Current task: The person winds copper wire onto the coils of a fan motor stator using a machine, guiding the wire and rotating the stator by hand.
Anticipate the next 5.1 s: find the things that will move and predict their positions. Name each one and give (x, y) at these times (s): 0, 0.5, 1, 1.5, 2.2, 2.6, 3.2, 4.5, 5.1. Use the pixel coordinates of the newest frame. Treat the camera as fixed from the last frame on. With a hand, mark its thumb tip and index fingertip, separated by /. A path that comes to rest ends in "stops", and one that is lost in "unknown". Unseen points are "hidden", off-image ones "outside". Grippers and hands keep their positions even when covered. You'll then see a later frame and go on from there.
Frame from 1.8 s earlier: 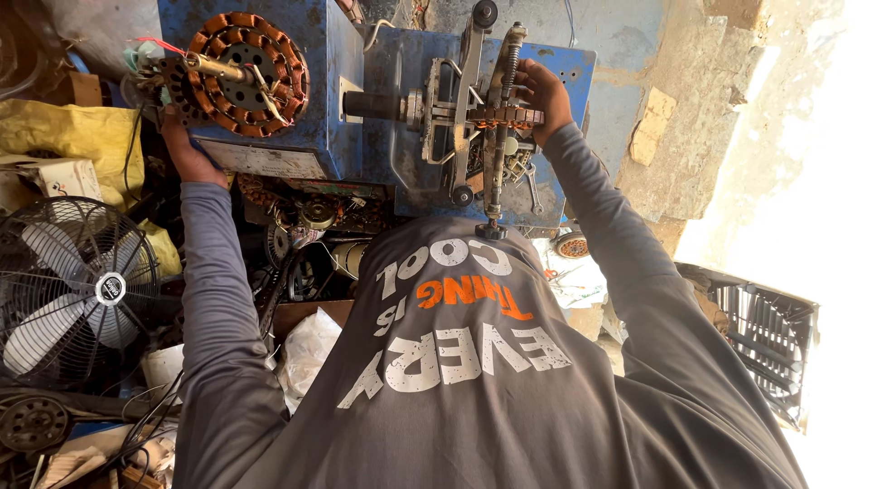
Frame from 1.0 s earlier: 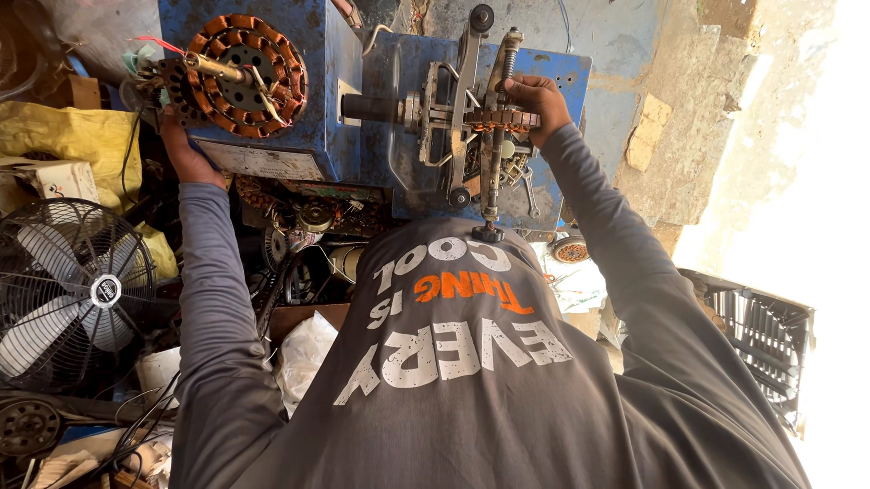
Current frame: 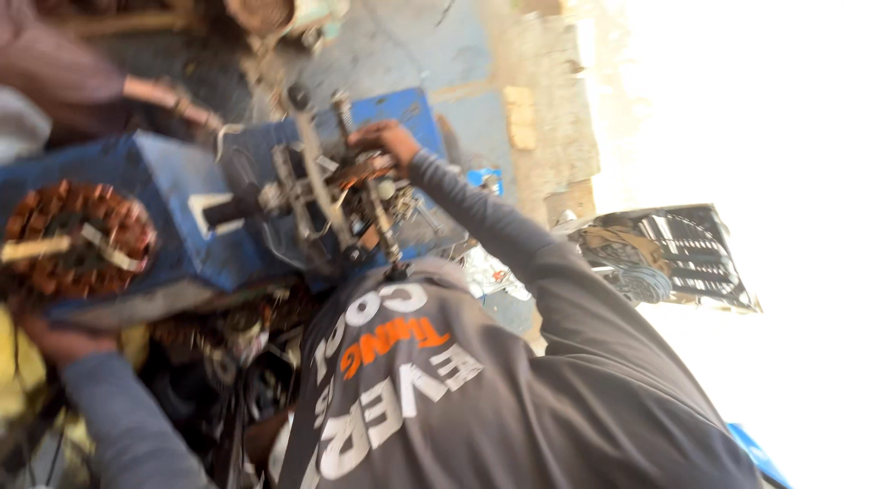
copper-wound fan stator on a spring-loaded shaft: (364, 170) (368, 166) (337, 142) (337, 142) (390, 175) (405, 168) (411, 164) (387, 171) (385, 170)
left hand: (18, 309)/(32, 259) (8, 293)/(10, 260) (211, 188)/(207, 178) (344, 230)/(338, 231) (48, 250)/(31, 241) (239, 291)/(222, 284) (375, 184)/(377, 155) (347, 206)/(345, 186) (371, 201)/(365, 198)
right hand: (359, 159)/(348, 142) (355, 131)/(352, 136) (344, 156)/(368, 108) (352, 151)/(374, 101) (396, 169)/(406, 140) (404, 175)/(413, 150) (445, 156)/(426, 149) (393, 185)/(387, 181) (397, 177)/(392, 174)

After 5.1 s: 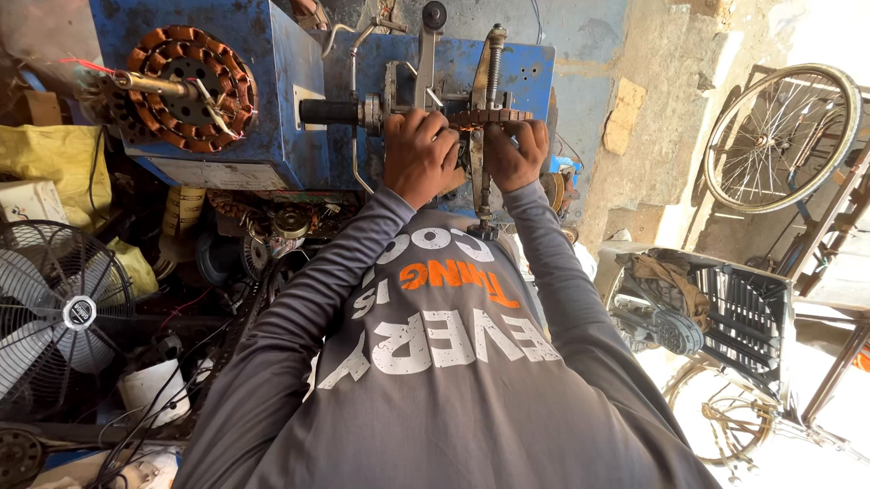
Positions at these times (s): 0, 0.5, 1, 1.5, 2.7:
copper-wound fan stator on a spring-loaded shaft: (489, 117) (494, 113) (489, 114) (487, 114) (506, 108)
left hand: (458, 144)/(453, 139) (462, 141)/(462, 124) (464, 163)/(476, 137) (476, 159)/(472, 147) (510, 94)/(500, 82)

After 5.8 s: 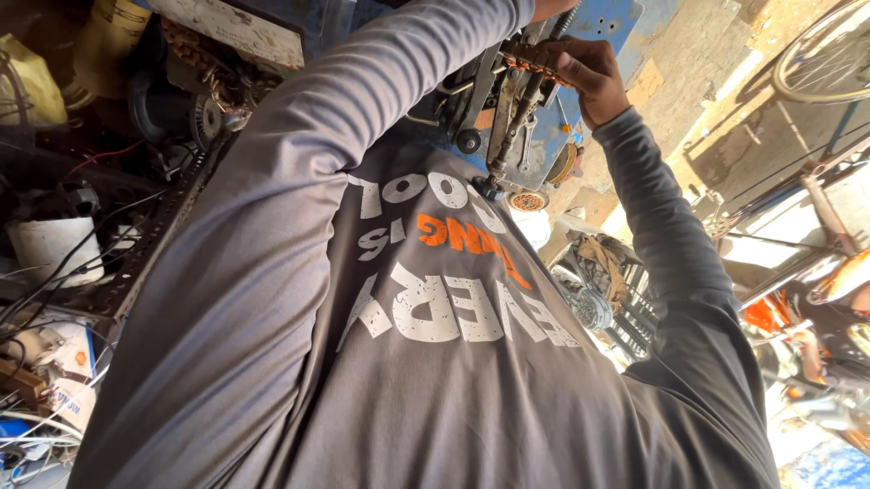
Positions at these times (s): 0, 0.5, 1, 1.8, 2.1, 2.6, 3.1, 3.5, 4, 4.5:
right hand: (560, 58)/(546, 49) (544, 57)/(527, 54) (711, 43)/(686, 22) (602, 23)/(584, 30) (595, 18)/(580, 14) (573, 16)/(568, 1) (547, 13)/outside (555, 15)/outside (555, 12)/outside (556, 3)/outside

